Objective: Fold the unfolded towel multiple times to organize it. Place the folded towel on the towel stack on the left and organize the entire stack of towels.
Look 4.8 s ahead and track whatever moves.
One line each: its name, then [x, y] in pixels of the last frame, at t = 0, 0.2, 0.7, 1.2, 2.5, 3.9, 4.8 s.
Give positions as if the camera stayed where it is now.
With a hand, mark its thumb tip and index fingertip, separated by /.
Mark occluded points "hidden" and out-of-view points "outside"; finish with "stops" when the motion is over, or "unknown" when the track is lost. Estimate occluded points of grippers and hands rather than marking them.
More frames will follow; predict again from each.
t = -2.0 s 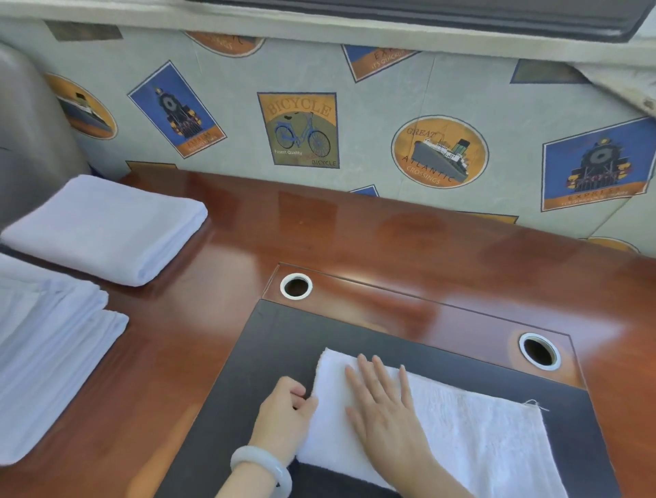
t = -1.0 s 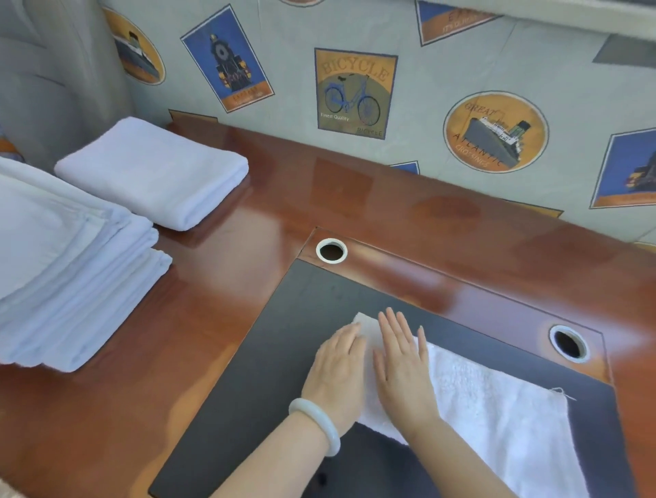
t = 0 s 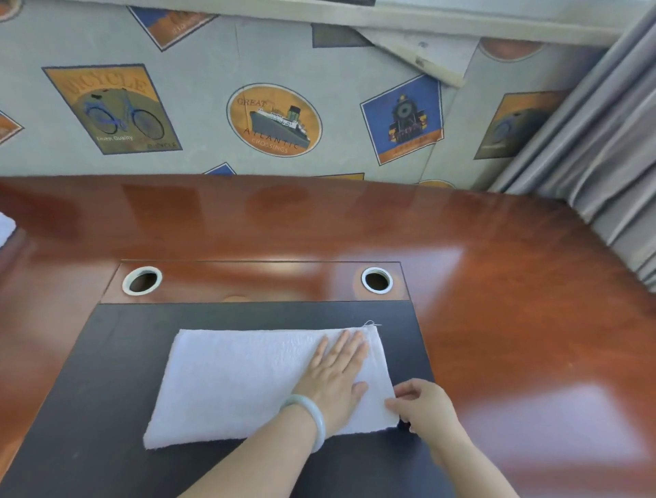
small folded white towel: [275, 383] [277, 385] [276, 381] [276, 381] [280, 388] hidden outside
left hand: [357, 384]/[355, 351] [358, 388]/[363, 354] [327, 369]/[329, 339] [284, 383]/[283, 351] [180, 373]/[166, 382] unknown
right hand: [391, 408]/[391, 400] [390, 413]/[395, 408] [347, 374]/[341, 346] [313, 357]/[326, 343] [371, 375]/[383, 387] outside outside

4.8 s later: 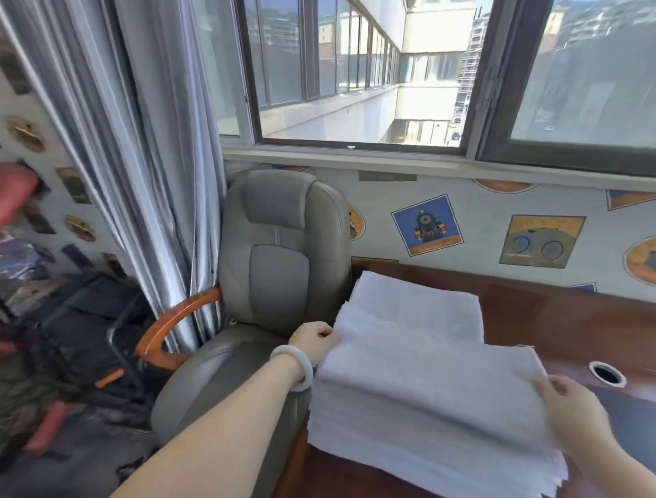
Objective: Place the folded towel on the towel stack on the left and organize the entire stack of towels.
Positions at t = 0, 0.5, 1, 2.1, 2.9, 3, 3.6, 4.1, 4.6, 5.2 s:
left hand: [338, 332]/[333, 350] [327, 362]/[330, 341] [398, 354]/[403, 330] [377, 359]/[370, 326] [341, 355]/[337, 379] [343, 356]/[341, 381] [338, 355]/[351, 395] [309, 395]/[315, 411] [312, 397]/[325, 418] [327, 385]/[339, 391]
right hand: [538, 380]/[536, 391] [532, 388]/[532, 393] [437, 369]/[442, 352] [462, 371]/[478, 345] [512, 415]/[512, 425] [514, 420]/[511, 442] [531, 420]/[496, 440] [534, 496]/[501, 496] [530, 491]/outside [523, 465]/[509, 465]

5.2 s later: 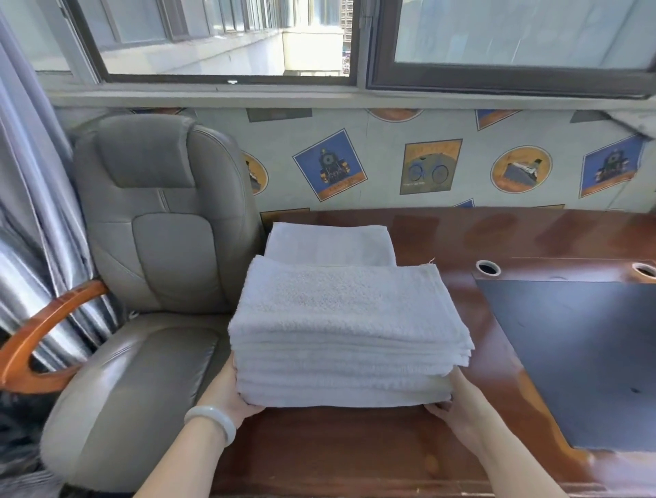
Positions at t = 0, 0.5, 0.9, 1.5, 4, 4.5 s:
small folded white towel: [346, 301] [352, 303] [349, 291] [357, 174] [339, 192] [334, 195]
stack of white towels: [346, 359] [350, 363] [350, 355] [356, 240] [338, 225] [333, 230]
left hand: [249, 344]/[263, 346] [256, 349]/[269, 346] [259, 346]/[271, 339] [243, 238]/[262, 233] [281, 245]/[266, 235] [283, 259]/[274, 254]
right hand: [441, 356]/[430, 360] [440, 362]/[426, 349] [439, 355]/[426, 340] [458, 253]/[448, 254] [370, 245]/[384, 268] [367, 260]/[383, 260]

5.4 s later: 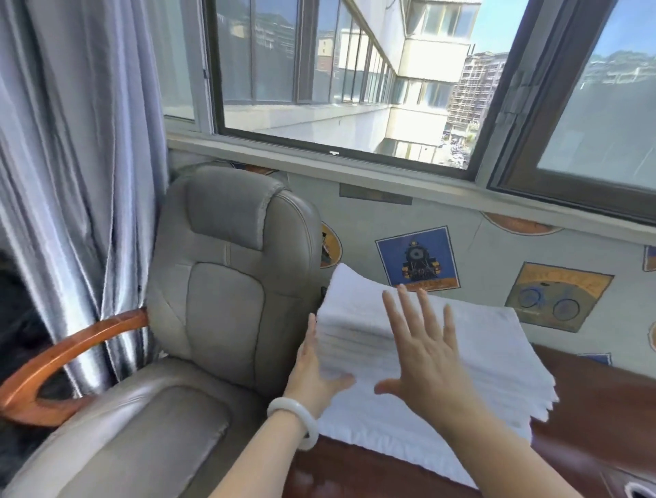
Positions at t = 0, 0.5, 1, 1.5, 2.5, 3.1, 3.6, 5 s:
stack of white towels: [425, 385] [388, 376] [379, 367] [381, 372] [395, 379] [405, 381] stops
left hand: [355, 370]/[313, 312] [326, 369]/[317, 332] [305, 336]/[312, 328] [315, 345]/[313, 349] [284, 397]/[295, 377] [282, 360]/[283, 373] [302, 330]/[316, 346] [419, 332]/[410, 302]
right hand: [371, 393]/[390, 289] [330, 331]/[340, 292] [319, 339]/[323, 338] [324, 325]/[330, 337] [325, 374]/[333, 328] [296, 362]/[314, 312] [354, 327]/[359, 301] [504, 359]/[499, 325]

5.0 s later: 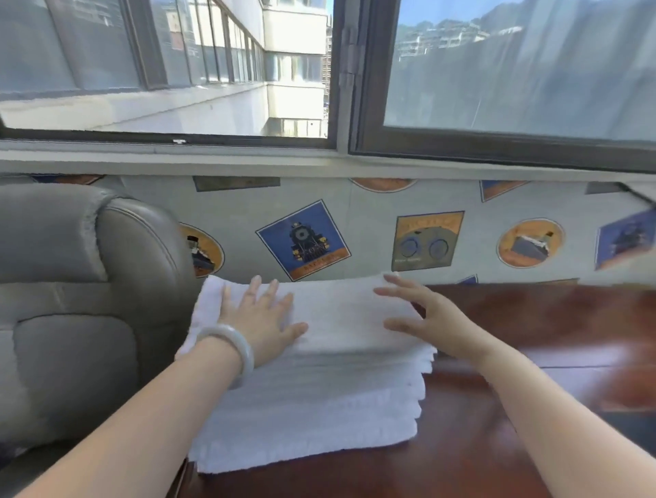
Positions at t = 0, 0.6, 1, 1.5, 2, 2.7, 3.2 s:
left hand: [302, 323]/[290, 292] [320, 330]/[306, 299] [341, 371]/[341, 306] [323, 396]/[337, 307] [300, 354]/[266, 300] [186, 390]/[213, 405] [261, 336]/[248, 308]
right hand: [382, 324]/[373, 291] [441, 350]/[407, 332] [407, 353]/[402, 334] [409, 378]/[415, 321] [411, 404]/[404, 392] [403, 398]/[399, 399] [348, 324]/[364, 301]

